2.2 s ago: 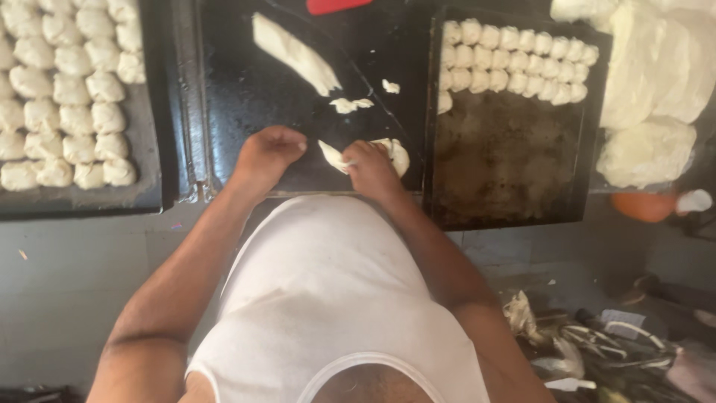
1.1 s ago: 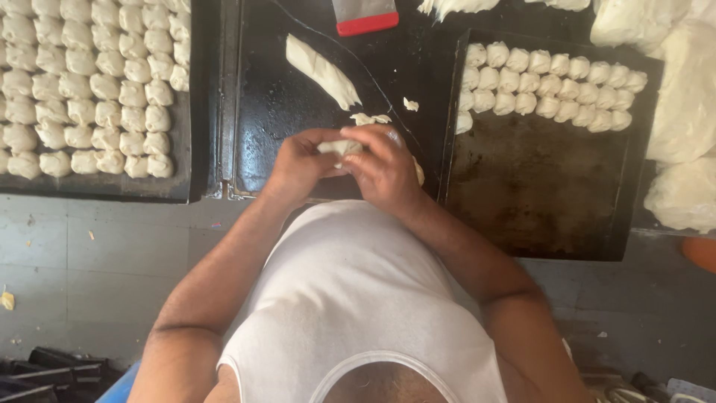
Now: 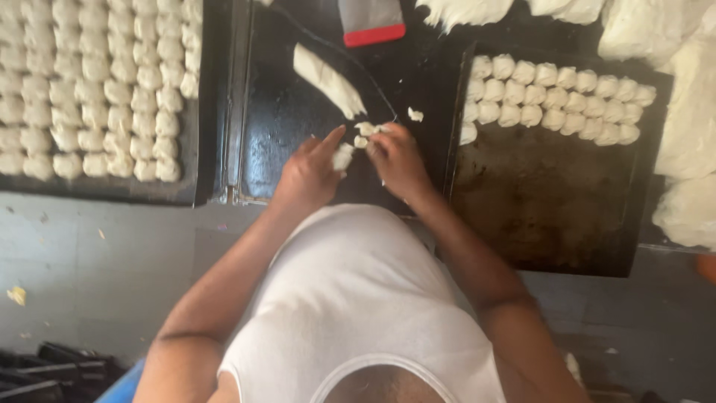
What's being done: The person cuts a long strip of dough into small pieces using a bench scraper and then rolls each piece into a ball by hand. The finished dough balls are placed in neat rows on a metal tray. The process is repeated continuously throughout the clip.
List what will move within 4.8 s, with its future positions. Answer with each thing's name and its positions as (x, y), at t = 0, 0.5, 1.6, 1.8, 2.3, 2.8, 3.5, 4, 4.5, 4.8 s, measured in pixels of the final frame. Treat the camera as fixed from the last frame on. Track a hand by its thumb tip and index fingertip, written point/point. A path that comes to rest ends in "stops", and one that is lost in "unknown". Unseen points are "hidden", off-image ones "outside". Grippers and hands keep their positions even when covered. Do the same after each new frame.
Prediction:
small dough piece: (342, 157) (344, 152) (485, 130) stops
small dough piece: (397, 166) (397, 166) (397, 166) (397, 166) (359, 182) (310, 159) (337, 158) (332, 154) (353, 157) (359, 155)
left hand: (338, 173)/(338, 129) (341, 153)/(349, 140) (323, 167)/(326, 161) (321, 158)/(324, 151) (345, 184)/(342, 160) (310, 161)/(305, 149) (335, 161)/(334, 144) (329, 162)/(325, 139) (355, 164)/(363, 147) (364, 168)/(368, 147)
right hand: (367, 140)/(368, 132) (346, 178)/(350, 152) (526, 128)/(531, 128) (489, 136)/(490, 131) (357, 180)/(358, 170) (350, 147)/(344, 141) (371, 132)/(369, 129) (343, 162)/(343, 146) (365, 180)/(369, 158) (369, 156)/(370, 136)

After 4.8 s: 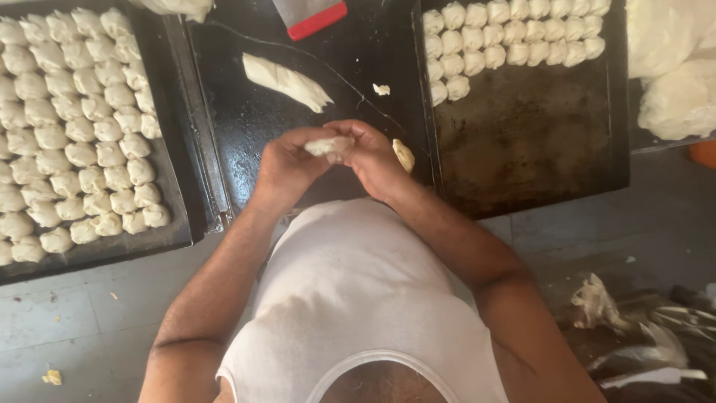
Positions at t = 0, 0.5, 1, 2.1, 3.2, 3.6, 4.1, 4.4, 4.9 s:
long dough strip: (286, 82) (286, 82) (286, 82) (286, 82) (267, 91) (277, 86) stops
small dough piece: (329, 147) (335, 153) (412, 136) (469, 89) stops
small dough piece: (404, 154) (404, 154) (404, 154) (381, 176) (244, 173) (257, 173) (268, 166) (289, 149) (283, 157)
left hand: (333, 158)/(332, 136) (328, 153)/(332, 136) (322, 165)/(328, 151) (320, 168)/(325, 165) (253, 178)/(239, 164) (257, 177)/(249, 167) (275, 165)/(266, 147) (294, 159)/(288, 142) (283, 158)/(280, 145)
right hand: (335, 145)/(332, 125) (334, 177)/(330, 156) (428, 145)/(443, 120) (377, 179)/(382, 165) (297, 124)/(294, 125) (286, 176)/(273, 160) (275, 183)/(269, 157) (289, 157)/(288, 122) (291, 165)/(296, 160)

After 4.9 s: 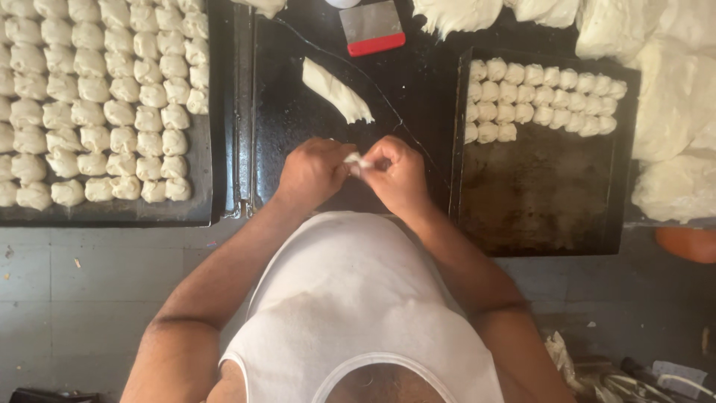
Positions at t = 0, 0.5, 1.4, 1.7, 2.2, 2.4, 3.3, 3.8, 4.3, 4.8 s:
long dough strip: (337, 92) (337, 92) (337, 92) (337, 92) (337, 92) (337, 92) (390, 184) (385, 174) (391, 169) (368, 191)
small dough piece: (351, 163) (348, 162) (408, 168) (598, 145) (537, 142) stops
tiny dough scrap: (365, 163) (394, 135) stops
left hand: (351, 164)/(350, 151) (342, 172)/(340, 133) (362, 160)/(371, 151) (341, 173)/(344, 163) (307, 184)/(308, 175) (305, 180)/(305, 173) (353, 191)/(355, 173) (356, 181)/(358, 165) (338, 178)/(343, 165) (245, 231)/(243, 223)
right hand: (358, 172)/(366, 169) (364, 151)/(364, 158) (405, 178)/(414, 154) (588, 152)/(603, 149) (575, 137)/(577, 135) (418, 118)/(426, 114) (422, 183)/(420, 168) (409, 191)/(396, 176) (378, 198)/(358, 181) (377, 102)/(365, 84)

